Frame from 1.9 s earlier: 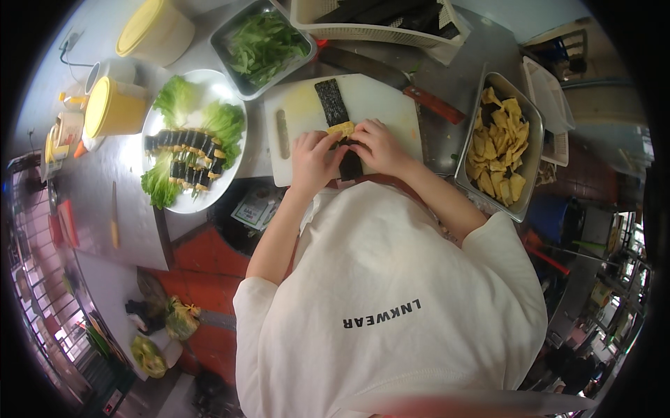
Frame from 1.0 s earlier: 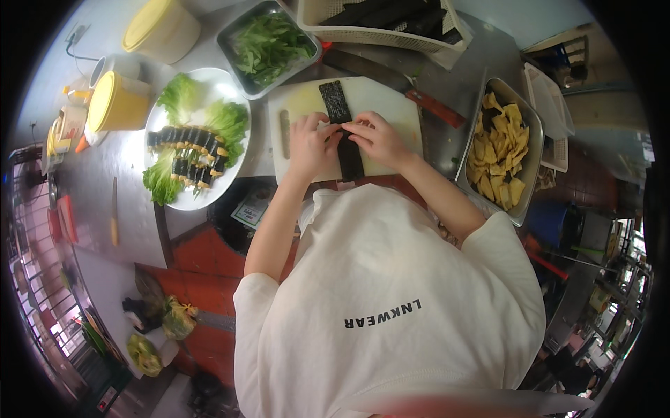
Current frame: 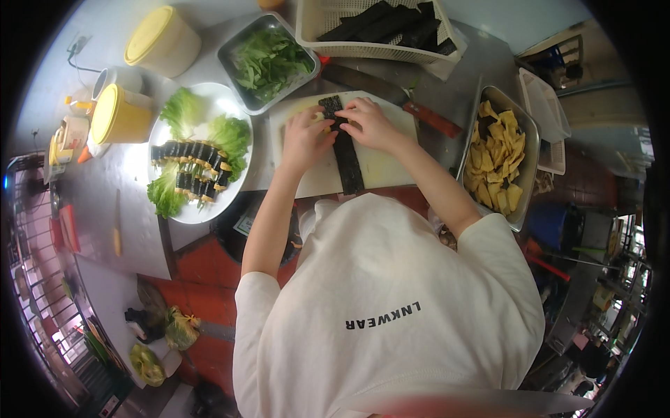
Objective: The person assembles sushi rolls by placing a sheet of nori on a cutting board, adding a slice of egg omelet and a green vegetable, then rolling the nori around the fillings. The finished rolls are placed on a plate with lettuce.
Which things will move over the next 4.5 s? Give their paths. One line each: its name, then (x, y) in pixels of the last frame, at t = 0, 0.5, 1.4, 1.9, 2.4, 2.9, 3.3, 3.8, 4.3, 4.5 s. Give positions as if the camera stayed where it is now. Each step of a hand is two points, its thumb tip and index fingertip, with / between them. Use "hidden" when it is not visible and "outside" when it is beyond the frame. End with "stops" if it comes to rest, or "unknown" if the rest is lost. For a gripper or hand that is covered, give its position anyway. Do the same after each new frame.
nori strip for a sushi roll: (337, 118) (331, 106) (332, 97) (291, 128) (176, 174) stops
yellow omelet slice: hidden hidden hidden hidden hidden hidden hidden (539, 143) (504, 125) (407, 139)
left hand: (332, 136)/(332, 122) (329, 121)/(331, 111) (328, 107)/(320, 93) (279, 127)/(281, 123) (175, 168)/(171, 169) (188, 154)/(178, 146) (312, 163)/(311, 148) (306, 161)/(305, 149) (311, 161)/(309, 150) (315, 160)/(312, 149)
right hand: (344, 129)/(340, 120) (341, 116)/(335, 106) (338, 104)/(334, 91) (319, 128)/(306, 107) (440, 111)/(437, 102) (515, 158)/(519, 159) (511, 147)/(521, 151) (542, 139)/(542, 140) (512, 126)/(512, 120) (416, 134)/(415, 125)

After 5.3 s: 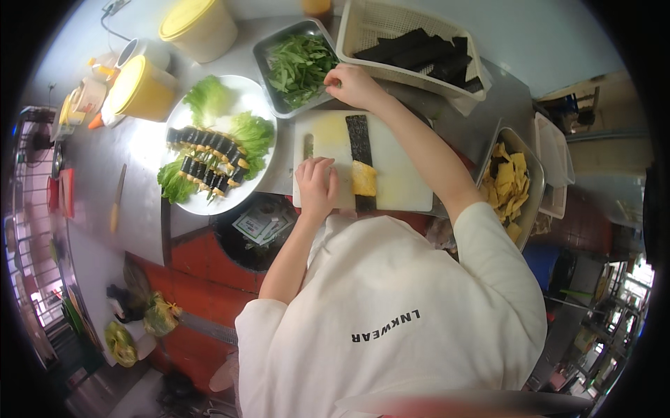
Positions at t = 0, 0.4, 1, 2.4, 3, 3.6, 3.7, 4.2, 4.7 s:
yellow omelet slice: (363, 179) (363, 179) (363, 179) (365, 176) (364, 175) (363, 167) stops
green vegetable leaf: hidden (307, 94) (308, 92) (365, 173) (363, 172) hidden hidden hidden (346, 175)
left hand: (333, 171)/(332, 162) (334, 171)/(331, 161) (317, 161)/(307, 148) (356, 190)/(359, 178) (357, 195)/(359, 174) (359, 190)/(358, 178) (357, 186)/(357, 178) (356, 176)/(357, 171) (357, 175)/(357, 164)
right hand: (328, 93)/(328, 88) (312, 88)/(310, 87) (315, 91)/(311, 89) (373, 194)/(374, 180) (377, 209)/(375, 202) (373, 181)/(374, 176) (372, 181)/(372, 173) stops

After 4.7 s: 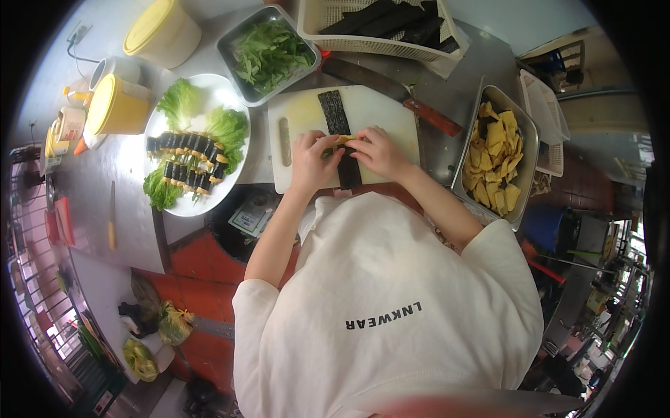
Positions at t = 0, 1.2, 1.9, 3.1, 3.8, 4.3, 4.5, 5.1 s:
nori strip for a sushi roll: (339, 132) (338, 126) (336, 114) (329, 92) (277, 132) (165, 176) (165, 174) (165, 168)
left hand: (340, 152)/(338, 141) (337, 143)/(337, 129) (330, 125)/(331, 115) (322, 101)/(324, 87) (260, 133)/(265, 129) (164, 172)/(160, 176) (158, 156)/(149, 155) (319, 156)/(318, 144)
right hand: (354, 156)/(351, 145) (349, 135)/(344, 126) (346, 125)/(339, 116) (338, 101)/(333, 89) (314, 134)/(301, 110) (481, 112)/(484, 103) (518, 146)/(521, 143) (496, 139)/(503, 137)

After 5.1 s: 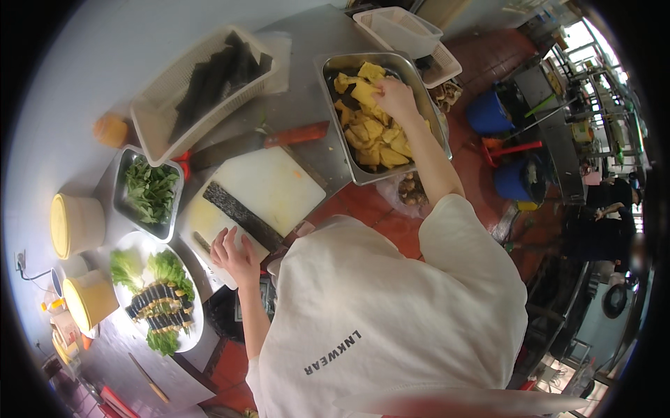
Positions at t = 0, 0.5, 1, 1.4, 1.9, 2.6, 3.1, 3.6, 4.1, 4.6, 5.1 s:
yellow omelet slice: hidden hidden hidden (384, 87) (373, 74) (252, 221) stops
green vegetable leaf: hidden hidden hidden hidden hidden hidden hidden (166, 191) (223, 223) (252, 222) (254, 220)
left hand: (241, 239)/(233, 230) (237, 239)/(232, 232) (237, 240)/(234, 235) (238, 240)/(235, 235) (239, 240)/(235, 235) (277, 238)/(225, 218) (260, 232)/(222, 223) (256, 229)/(227, 223) (233, 236)/(218, 233) (256, 232)/(253, 223) (257, 233)/(252, 223)
right hand: (373, 97)/(378, 89) (383, 96)/(375, 81) (383, 93)/(383, 88) (400, 101)/(401, 96) (386, 67)/(389, 62) (259, 210)/(255, 198) (174, 189)/(170, 180) (164, 191)/(164, 182) (230, 218)/(227, 217) (260, 218)/(253, 215) (290, 229)/(283, 226)

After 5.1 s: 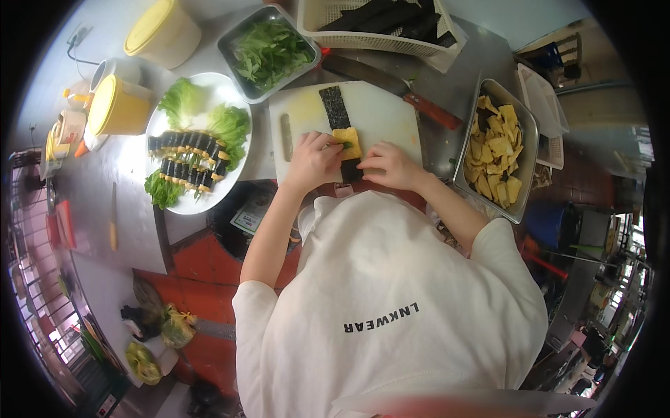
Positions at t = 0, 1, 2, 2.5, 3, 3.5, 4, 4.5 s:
yellow omelet slice: (347, 143) (345, 134) (342, 131) (341, 130) (351, 128) hidden hidden hidden
left hand: (339, 158)/(342, 147) (345, 150)/(341, 146) (341, 147)/(341, 136) (338, 146)/(338, 134) (334, 133)/(331, 126) (337, 138)/(327, 111) (349, 171)/(335, 131) (333, 133)/(333, 122)
right hand: (369, 177)/(366, 169) (358, 154)/(356, 145) (353, 144)/(350, 134) (349, 137)/(348, 130) (353, 171)/(348, 159) (349, 136)/(342, 128) (347, 133)/(340, 125) (344, 125)/(341, 117)

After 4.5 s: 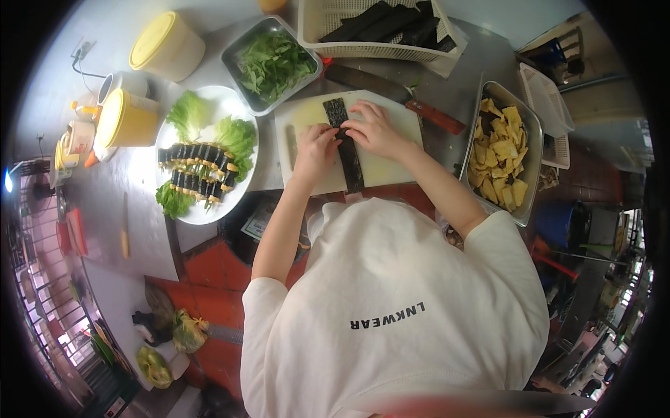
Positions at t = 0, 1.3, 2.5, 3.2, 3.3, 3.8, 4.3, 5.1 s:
nori strip for a sushi roll: (340, 127) (340, 116) (336, 101) (217, 157) (174, 166) hidden hidden hidden
yellow omelet slice: hidden hidden hidden hidden hidden (504, 149) (507, 124) (349, 162)
left hand: (338, 142)/(338, 131) (332, 122)/(333, 116) (328, 104)/(331, 92) (229, 147)/(228, 142) (180, 159)/(177, 156) (245, 151)/(234, 141) (349, 181)/(341, 139) (353, 181)/(326, 135)
right hand: (349, 134)/(345, 126) (347, 125)/(342, 119) (344, 106)/(340, 96) (325, 139)/(313, 119) (353, 129)/(344, 110) (507, 139)/(512, 140) (508, 130)/(513, 129) (311, 94)/(309, 87)

